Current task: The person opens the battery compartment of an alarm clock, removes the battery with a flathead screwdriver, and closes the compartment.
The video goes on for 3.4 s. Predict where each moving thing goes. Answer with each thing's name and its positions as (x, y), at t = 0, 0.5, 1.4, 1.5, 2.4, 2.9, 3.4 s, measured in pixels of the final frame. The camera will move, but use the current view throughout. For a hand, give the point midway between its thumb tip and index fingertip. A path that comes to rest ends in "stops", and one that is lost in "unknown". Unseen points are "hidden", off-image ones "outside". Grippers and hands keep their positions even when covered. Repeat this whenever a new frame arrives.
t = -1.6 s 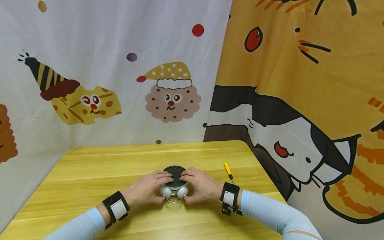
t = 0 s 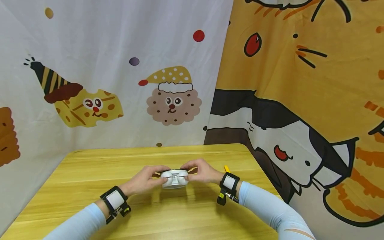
left hand: (171, 176) (170, 168) (172, 171) (171, 172) (169, 171) (168, 172) (168, 175)
right hand: (184, 175) (183, 167) (181, 169) stops

